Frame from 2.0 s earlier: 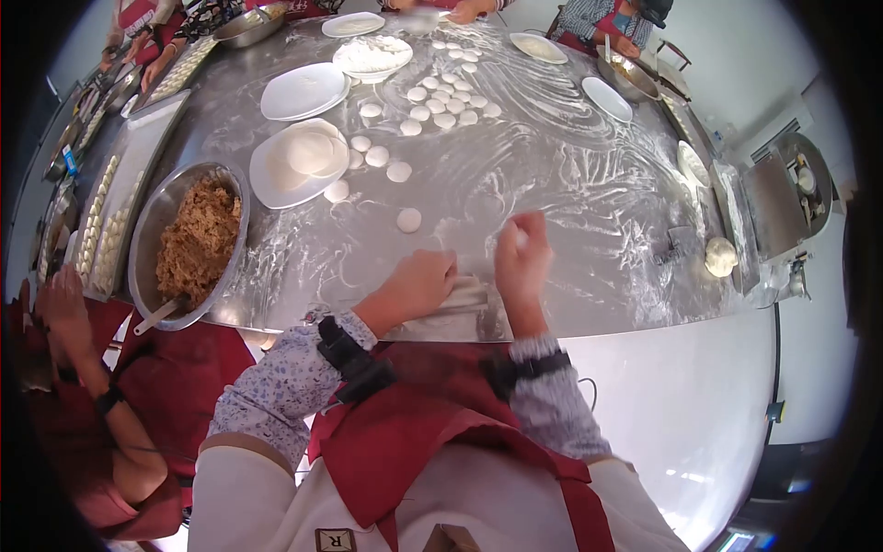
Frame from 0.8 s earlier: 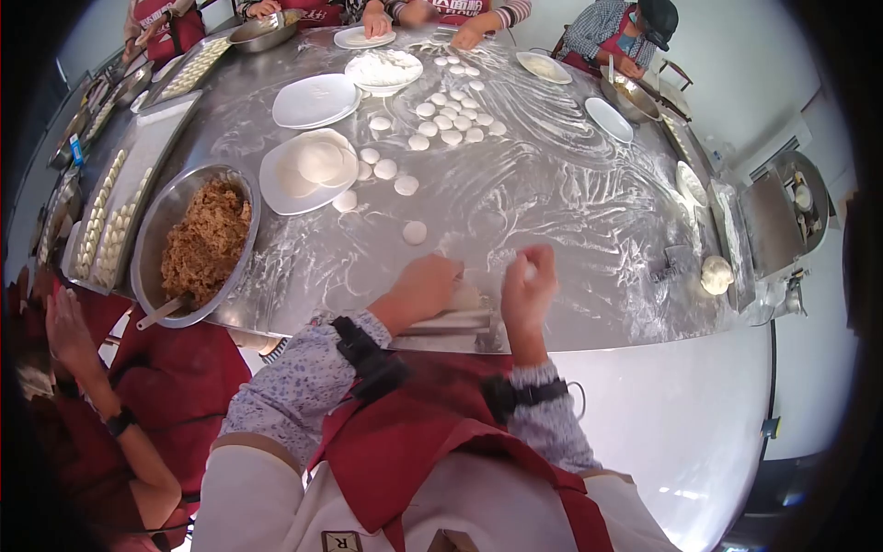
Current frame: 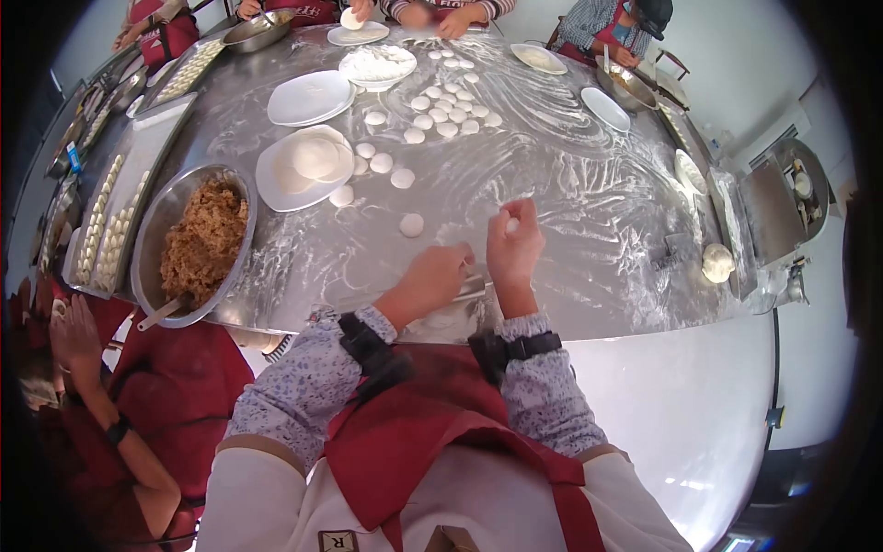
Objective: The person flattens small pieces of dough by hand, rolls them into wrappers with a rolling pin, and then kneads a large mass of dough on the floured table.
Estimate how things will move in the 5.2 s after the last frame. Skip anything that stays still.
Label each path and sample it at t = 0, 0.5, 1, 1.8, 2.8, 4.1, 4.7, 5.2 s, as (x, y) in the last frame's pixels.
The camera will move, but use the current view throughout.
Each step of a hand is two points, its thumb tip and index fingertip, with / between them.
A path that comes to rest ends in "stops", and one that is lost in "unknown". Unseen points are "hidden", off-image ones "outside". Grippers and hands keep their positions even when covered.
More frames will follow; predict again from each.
metal rolling pin: (441, 295) (444, 298) (445, 297) (408, 326) (424, 320) (442, 288) (442, 312) (439, 317)
white dough piece: (453, 298) (452, 293) (455, 293) (377, 188) (317, 155) stops
white dough piece: (411, 224) (411, 224) (411, 224) (411, 224) (421, 279) (445, 297) (457, 289) (452, 288)
left hand: (463, 268)/(462, 265) (460, 265)/(461, 260) (457, 266)/(459, 262) (362, 177)/(357, 160) (427, 278)/(421, 270) (461, 260)/(454, 253) (452, 275)/(447, 272) (440, 273)/(439, 268)
right hand: (505, 218)/(509, 214) (508, 221)/(510, 217) (509, 225)/(513, 219) (525, 265)/(523, 264) (520, 261)/(520, 259) (497, 202)/(501, 199) (516, 243)/(519, 237) (518, 246)/(520, 242)

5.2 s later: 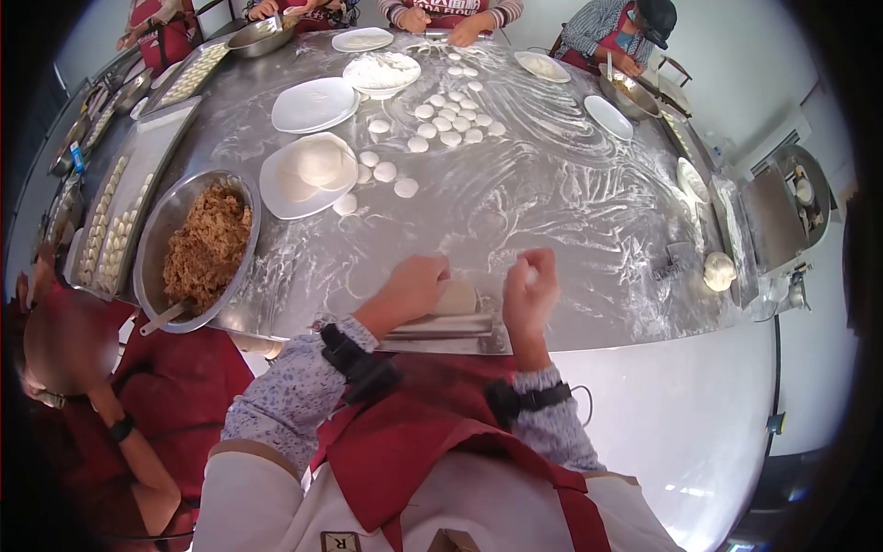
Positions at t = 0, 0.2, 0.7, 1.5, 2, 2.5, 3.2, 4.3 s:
metal rolling pin: (441, 327) (445, 298) (447, 297) (439, 325) (439, 327) (437, 325) (413, 329) (436, 333)
white dough piece: (454, 298) (447, 309) (452, 305) (454, 299) (454, 300) (450, 299) (323, 159) (321, 163)
white dough piece: (345, 204) (345, 204) (345, 204) (345, 204) (345, 204) (345, 204) (345, 204) (446, 295)
left hand: (443, 283)/(441, 278) (452, 276)/(451, 270) (460, 274)/(461, 269) (444, 284)/(446, 282) (443, 285)/(444, 281) (446, 287)/(447, 284) (308, 170)/(300, 153) (452, 293)/(450, 282)
right hand: (520, 258)/(522, 253) (503, 214)/(505, 212) (505, 221)/(507, 217) (520, 258)/(523, 254) (522, 259)/(525, 255) (520, 260)/(522, 255) (524, 258)/(523, 259) (521, 275)/(524, 269)

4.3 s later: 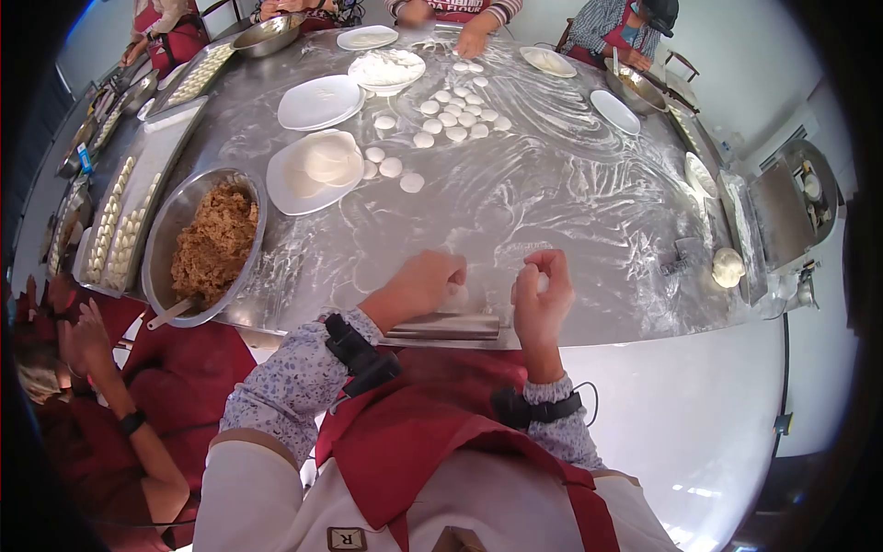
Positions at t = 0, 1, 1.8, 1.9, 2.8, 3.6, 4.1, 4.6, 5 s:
metal rolling pin: (441, 327) (443, 330) (453, 297) (448, 319) (449, 316) (447, 296) (443, 296) (423, 326) (423, 326)
white dough piece: (451, 288) (455, 301) (461, 291) (463, 292) (466, 291) (450, 301) (448, 313) (372, 167) (328, 159)
left hand: (457, 287)/(455, 276) (452, 279)/(447, 277) (463, 264)/(461, 259) (455, 276)/(453, 272) (458, 276)/(460, 271) (456, 271)/(458, 267) (465, 273)/(465, 268) (352, 156)/(346, 142) (369, 171)/(377, 144)
right hand: (526, 268)/(529, 262) (524, 256)/(526, 254) (510, 215)/(514, 212) (523, 254)/(527, 247) (526, 250)/(528, 246) (511, 217)/(515, 213) (510, 215)/(514, 213) (527, 262)/(525, 258) (524, 257)/(525, 254)

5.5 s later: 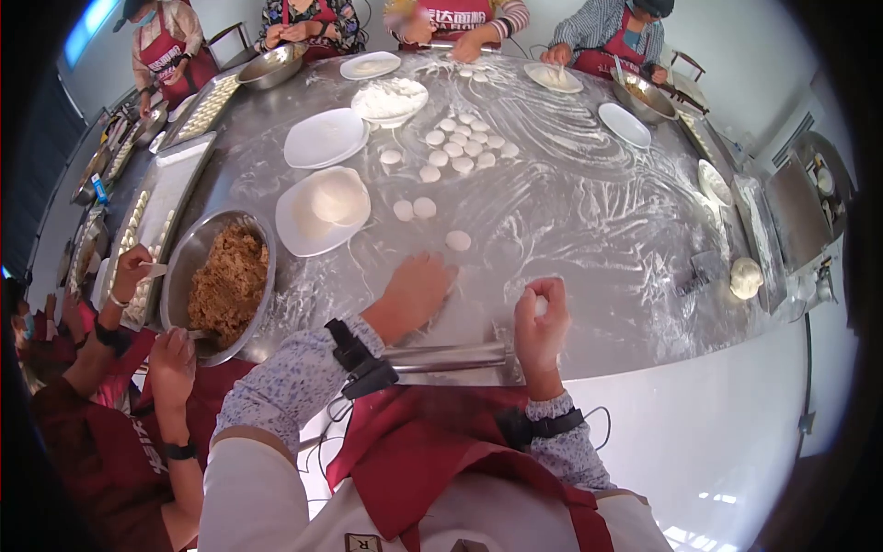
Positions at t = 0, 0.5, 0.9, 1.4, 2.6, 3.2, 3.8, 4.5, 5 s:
metal rolling pin: (441, 357) (454, 358) (462, 331) (459, 328) (456, 360) (456, 336) (460, 340) (454, 363) (451, 364)
left hand: (436, 286)/(439, 279) (464, 328)/(459, 318) (477, 317)/(473, 313) (473, 310)/(465, 307) (461, 327)/(463, 323) (479, 314)/(481, 311) (473, 310)/(475, 304) (463, 324)/(465, 319) (463, 323)/(466, 317)
right hand: (529, 293)/(531, 290) (533, 308)/(534, 301) (516, 262)/(517, 257) (511, 255)/(516, 248) (531, 297)/(533, 293) (514, 256)/(519, 251) (519, 263)/(523, 258) (533, 303)/(537, 298) (532, 300)/(535, 294)

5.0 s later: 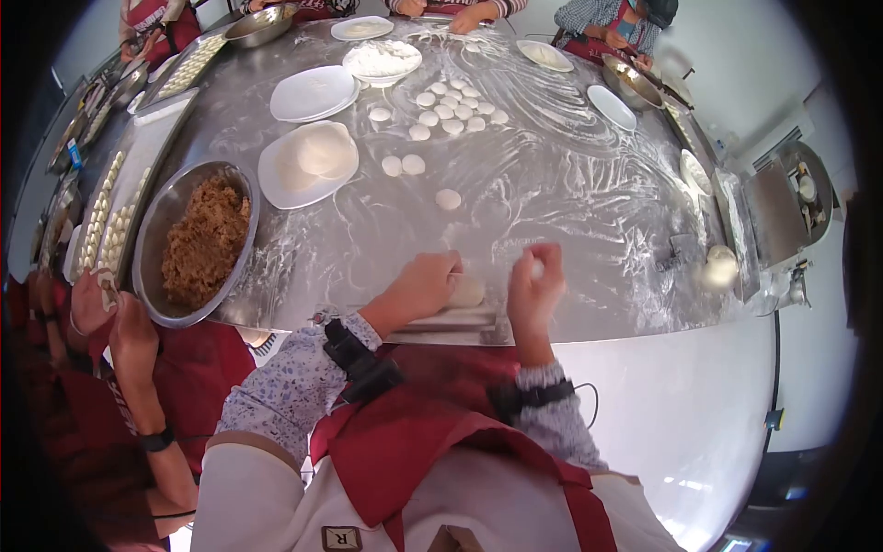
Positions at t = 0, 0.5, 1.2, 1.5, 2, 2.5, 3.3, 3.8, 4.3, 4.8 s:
metal rolling pin: (441, 320) (424, 324) (437, 318) (437, 318) (437, 328) (441, 321) (448, 311) (447, 319) (443, 326) (440, 329)
white dough piece: (465, 291) (446, 280) (315, 153) stops
white dough piece: (448, 199) (448, 199) (451, 243) (453, 264) (455, 299) (461, 296) (467, 287) (463, 292) stops
left hand: (454, 279)/(456, 273) (447, 258)/(444, 248) (449, 231)/(456, 225) (426, 269)/(428, 257) (453, 293)/(446, 284) (457, 284)/(451, 281) (463, 278)/(458, 271) (455, 276)/(454, 270) stops

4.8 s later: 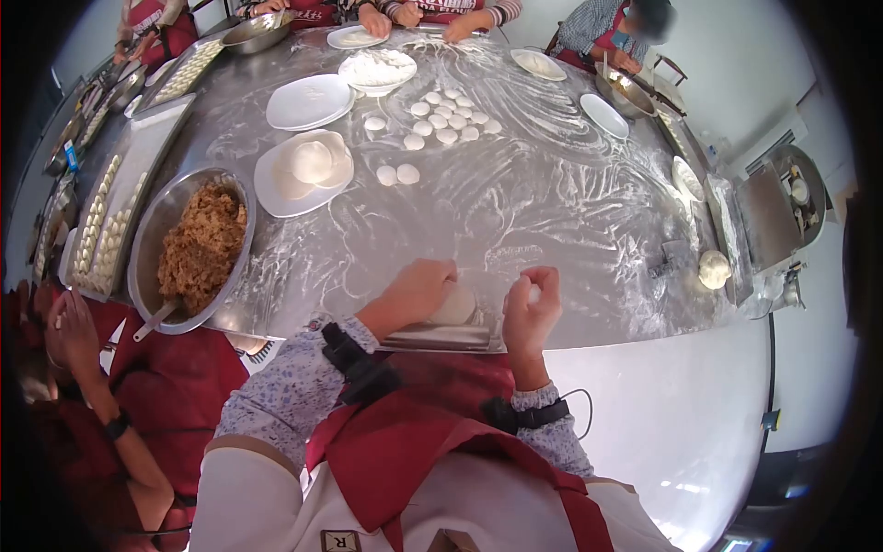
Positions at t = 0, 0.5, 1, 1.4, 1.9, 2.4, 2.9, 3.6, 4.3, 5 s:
metal rolling pin: (435, 337) (434, 333) (433, 333) (436, 332) (438, 328) (424, 335) (416, 327) (416, 327) (441, 309) (437, 326)
white dough piece: (454, 305) (455, 304) (453, 304) (454, 302) (456, 298) (446, 307) (317, 159) stops
white dough piece: (386, 175) (386, 175) (386, 175) (386, 175) (386, 175) (386, 175) (386, 175) (402, 279) (453, 296) (454, 302)
left hand: (448, 282)/(451, 279) (447, 286)/(447, 283) (445, 283)/(446, 281) (447, 283)/(449, 279) (450, 286)/(449, 279) (448, 291)/(447, 287) (356, 165)/(362, 149) (404, 280)/(397, 268) (456, 282)/(449, 278) (446, 295)/(441, 292)
right hand: (520, 273)/(522, 268) (519, 273)/(522, 268) (520, 275)/(524, 270) (522, 270)/(523, 266) (520, 260)/(522, 257) (521, 277)/(521, 273) (523, 261)/(521, 261) (524, 266)/(522, 265) (509, 235)/(513, 230) (517, 259)/(521, 254)

